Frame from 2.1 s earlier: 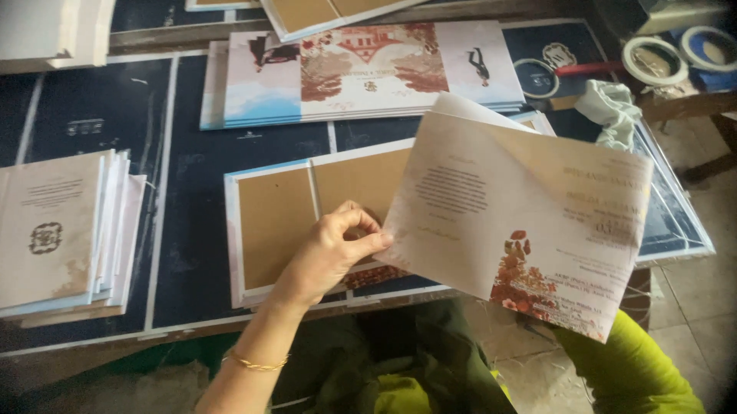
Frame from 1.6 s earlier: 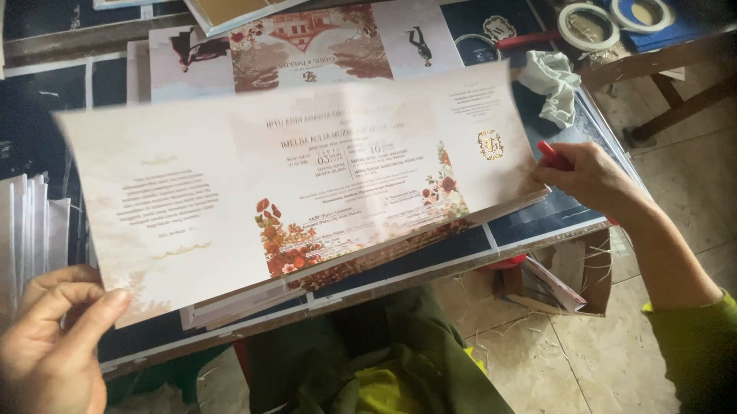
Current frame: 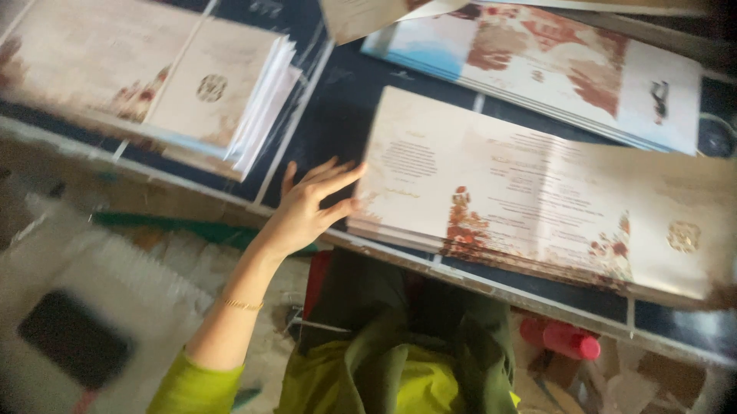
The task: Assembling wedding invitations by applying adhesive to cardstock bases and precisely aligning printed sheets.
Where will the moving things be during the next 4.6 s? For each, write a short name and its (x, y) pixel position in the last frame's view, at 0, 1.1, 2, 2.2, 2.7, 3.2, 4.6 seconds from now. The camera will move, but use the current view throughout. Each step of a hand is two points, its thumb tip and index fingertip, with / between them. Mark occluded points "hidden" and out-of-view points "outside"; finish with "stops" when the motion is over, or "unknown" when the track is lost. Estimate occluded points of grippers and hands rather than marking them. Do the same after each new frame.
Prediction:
printed floral invitation sheet: (536, 201) (533, 208) (523, 198) (519, 197) (542, 203) (536, 201) (549, 201)
red creasing tool: hidden outside (726, 304) (728, 302) (736, 295) outside (452, 187)
left hand: (358, 204)/(365, 167) (356, 216)/(399, 173) (699, 226)/(697, 182) (658, 222)/(659, 175) (438, 138)/(430, 104) (437, 141)/(426, 108) (435, 139)/(436, 114)
right hand: (692, 255)/(705, 277) (716, 292)/(727, 293) (710, 284)/(722, 278) (704, 283)/(719, 281) (711, 282)/(720, 286) (732, 307)/(730, 276) (455, 123)/(460, 123)

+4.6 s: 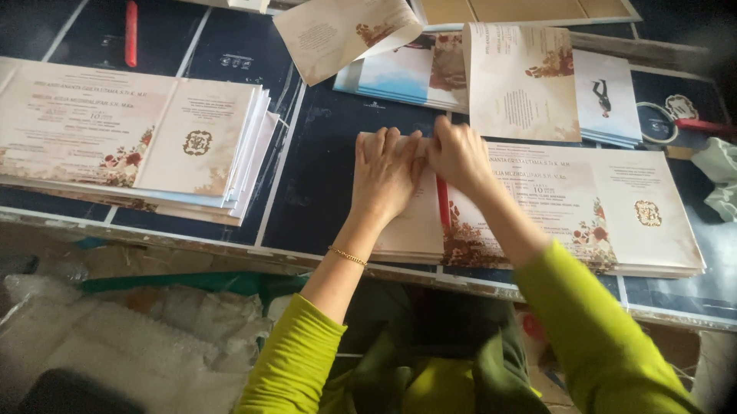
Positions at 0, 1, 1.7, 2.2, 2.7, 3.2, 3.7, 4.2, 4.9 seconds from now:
printed floral invitation sheet: (536, 201) (529, 203) (518, 200) (516, 202) (533, 205) stops
red creasing tool: (443, 201) (441, 228) (437, 269) (576, 313) (709, 332) (600, 232) (633, 304) (638, 332) (645, 349)
left hand: (422, 160)/(418, 137) (421, 163)/(418, 136) (407, 158)/(420, 133) (418, 155)/(423, 136) (452, 192)/(513, 148) (605, 274)/(592, 216) (600, 272)/(584, 214) (600, 271)/(584, 215) (600, 274)/(591, 219)
right hand: (436, 142)/(441, 141) (432, 169)/(436, 156) (412, 220)/(408, 191) (556, 203)/(562, 200) (722, 274)/(721, 276) (590, 163)/(596, 167) (608, 230)/(619, 237) (618, 265)/(620, 265) (616, 275)/(620, 272)

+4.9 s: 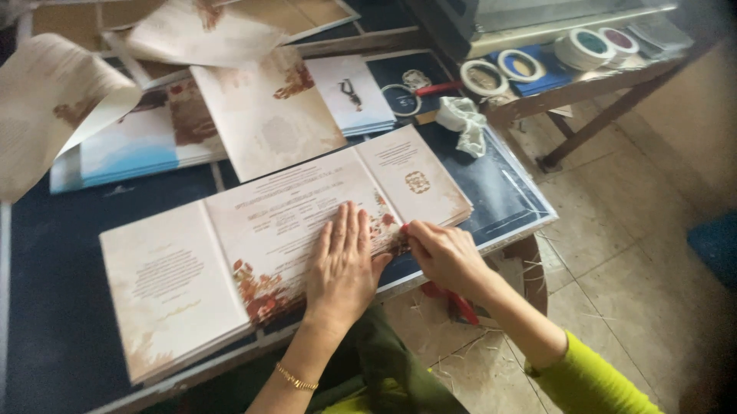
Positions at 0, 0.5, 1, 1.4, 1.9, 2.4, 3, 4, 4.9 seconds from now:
red creasing tool: (455, 297) (419, 234) (301, 263) hidden hidden hidden (470, 160) (461, 176) hidden
white cloth: (463, 123) (463, 123) (463, 123) (463, 123) (463, 123) (463, 123) (463, 123) (463, 123) (451, 114)
left hand: (392, 256)/(364, 212) (334, 242)/(306, 209) (146, 258)/(121, 230) (139, 262)/(110, 236) (140, 267)/(119, 236) (141, 261)/(120, 232) (349, 190)/(343, 159) (416, 141)/(405, 125) (190, 238)/(173, 212)
right hand: (412, 244)/(414, 241) (372, 184)/(382, 183) (220, 216)/(220, 208) (394, 135)/(391, 123) (270, 261)/(242, 256) (200, 280)/(178, 277) (479, 171)/(469, 155) (448, 190)/(456, 183) (446, 129)/(462, 116)

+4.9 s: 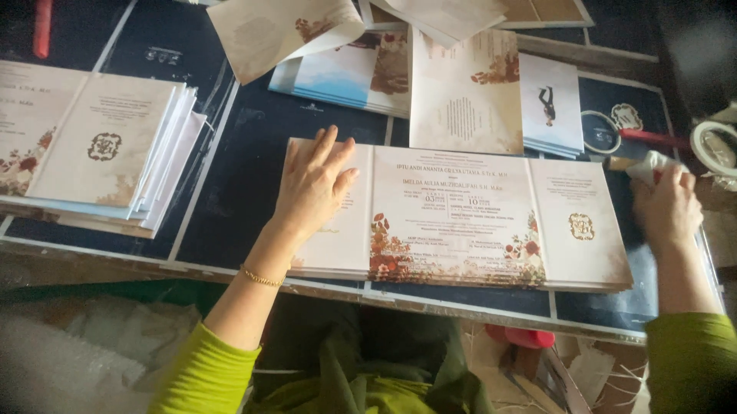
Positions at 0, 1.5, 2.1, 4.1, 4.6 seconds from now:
red creasing tool: hidden (387, 277) (418, 243) (661, 245) (678, 247)
white cloth: (651, 169) (361, 229) (395, 195) (656, 188) (664, 197)
brown three-panel cardstock base: hidden hidden hidden (472, 10) (421, 220)
left hand: (355, 171)/(352, 142) (317, 179)/(304, 146) (297, 178)/(285, 137) outside (344, 161)/(349, 137)
right hand: (634, 183)/(663, 176) (340, 264)/(359, 253) (366, 222)/(376, 216) (635, 203)/(664, 202) (662, 213)/(677, 223)

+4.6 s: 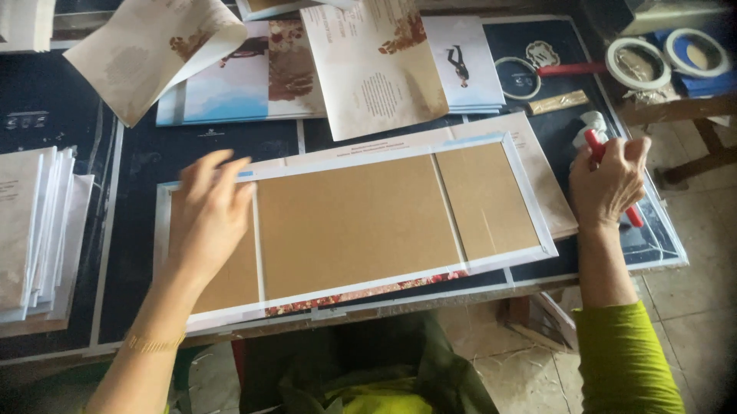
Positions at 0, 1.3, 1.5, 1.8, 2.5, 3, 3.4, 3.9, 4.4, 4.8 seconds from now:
red creasing tool: (614, 178) (517, 201) (394, 147) (330, 119) (355, 256) (557, 135) (534, 119) (593, 249) (587, 232) (577, 223)
white cloth: (591, 130) (605, 174) stops
brown three-panel cardstock base: (351, 224) (372, 214) stops
left hand: (246, 189)/(243, 163) (261, 205)/(233, 165) (265, 179)/(257, 162) (256, 178)/(250, 168) (255, 185)/(264, 164) (363, 186)/(350, 148) (446, 205)/(431, 164) (446, 208)/(431, 167) (359, 117)/(345, 96) (321, 32)/(321, 21)
right hand: (592, 147)/(607, 154) (487, 198)/(444, 176) (349, 194)/(317, 184) (275, 155)/(275, 154) (310, 288)/(293, 291) (465, 150)/(464, 142) (446, 129)/(456, 126) (497, 244)/(497, 246) (517, 195)/(518, 190) (519, 189)/(520, 185)

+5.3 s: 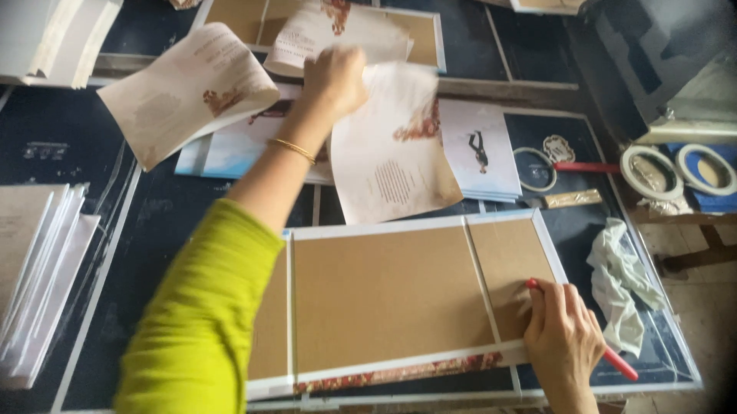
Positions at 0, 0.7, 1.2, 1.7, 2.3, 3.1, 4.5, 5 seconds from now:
red creasing tool: (593, 343) (592, 350) (593, 347) (590, 349) (593, 370) hidden hidden hidden
brown three-panel cardstock base: (386, 299) (394, 305) (381, 310) (392, 290) (393, 397) (393, 397) hidden hidden
printed floral invitation sheet: (391, 140) (331, 296) (331, 296) (343, 290) (367, 239) (543, 333) (376, 297) (359, 301)
left hand: (347, 80)/(353, 73) (172, 347)/(175, 341) (184, 386)/(152, 355) (274, 330)/(226, 248) (297, 366)/(244, 302) (431, 377)/(447, 357) (174, 365)/(163, 370) (171, 378)/(148, 370)
right hand: (540, 294)/(537, 289) (541, 293)/(545, 296) (538, 286)/(544, 289) (536, 285)/(540, 288) (550, 356)/(552, 364) (477, 277)/(501, 296) unknown

